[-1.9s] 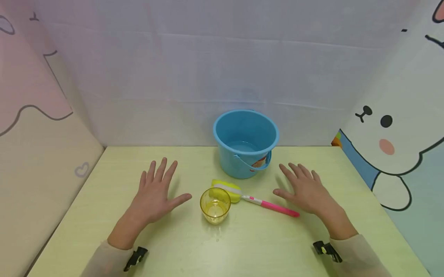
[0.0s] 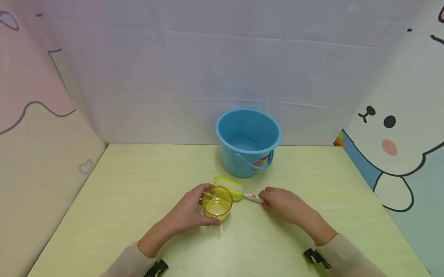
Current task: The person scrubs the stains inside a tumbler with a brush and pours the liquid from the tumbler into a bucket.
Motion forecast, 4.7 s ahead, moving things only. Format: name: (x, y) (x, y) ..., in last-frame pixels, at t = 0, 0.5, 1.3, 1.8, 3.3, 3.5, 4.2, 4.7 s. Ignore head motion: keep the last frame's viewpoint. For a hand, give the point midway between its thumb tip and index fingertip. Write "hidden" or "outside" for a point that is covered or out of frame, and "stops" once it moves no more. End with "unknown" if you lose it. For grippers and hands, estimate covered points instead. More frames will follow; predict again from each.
yellow sponge brush with pink handle: (255, 198) (257, 192) (272, 178) (268, 177) (242, 182) stops
clear yellow tumbler: (217, 203) (218, 203) (219, 203) (223, 204) (226, 203) stops
left hand: (216, 204) (216, 205) (218, 204) (221, 204) (226, 205) stops
right hand: (262, 204) (268, 198) (286, 183) (282, 175) (249, 177) (246, 178) stops

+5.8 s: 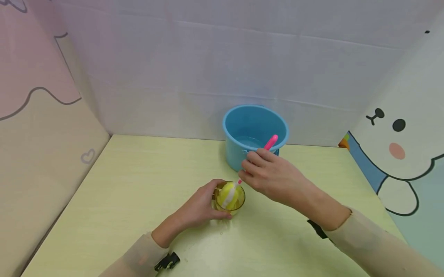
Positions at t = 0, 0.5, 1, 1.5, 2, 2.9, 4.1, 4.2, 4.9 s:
yellow sponge brush with pink handle: (243, 177) (244, 176) (247, 174) (251, 175) (251, 176) (247, 174) (253, 173) (253, 174) (258, 173)
right hand: (248, 174) (250, 172) (253, 171) (255, 172) (255, 174) (253, 172) (261, 171) stops

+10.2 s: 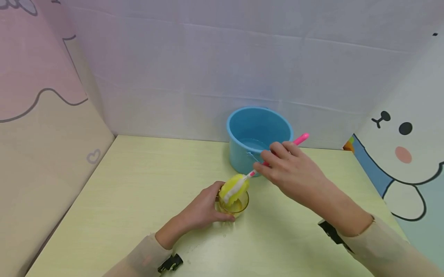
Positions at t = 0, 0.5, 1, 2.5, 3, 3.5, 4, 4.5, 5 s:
yellow sponge brush with pink handle: (256, 172) (262, 169) (267, 170) (283, 175) (286, 179) (288, 180) (294, 179) (304, 179) (308, 181)
right hand: (263, 171) (270, 170) (274, 170) (291, 175) (295, 180) (295, 182) (301, 183) (311, 183) (312, 186)

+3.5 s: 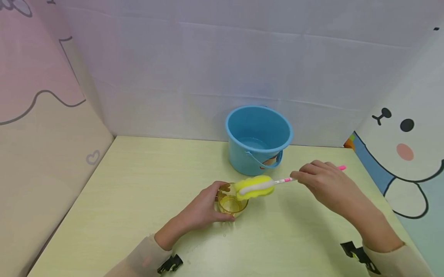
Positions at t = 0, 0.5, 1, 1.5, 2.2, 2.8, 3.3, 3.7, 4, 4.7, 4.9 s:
yellow sponge brush with pink handle: (289, 179) (294, 178) (304, 178) (308, 180) (306, 187) (301, 189) (299, 190) stops
right hand: (295, 181) (302, 181) (311, 182) (313, 184) (310, 190) (305, 193) (303, 193) (302, 195) (302, 196) (303, 192) (303, 188)

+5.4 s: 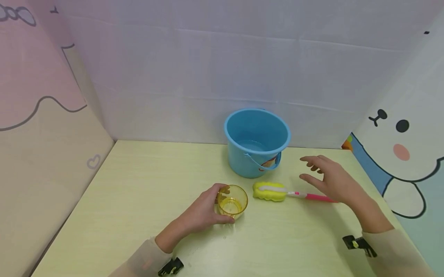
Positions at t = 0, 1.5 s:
right hand: (300, 170) (290, 123)

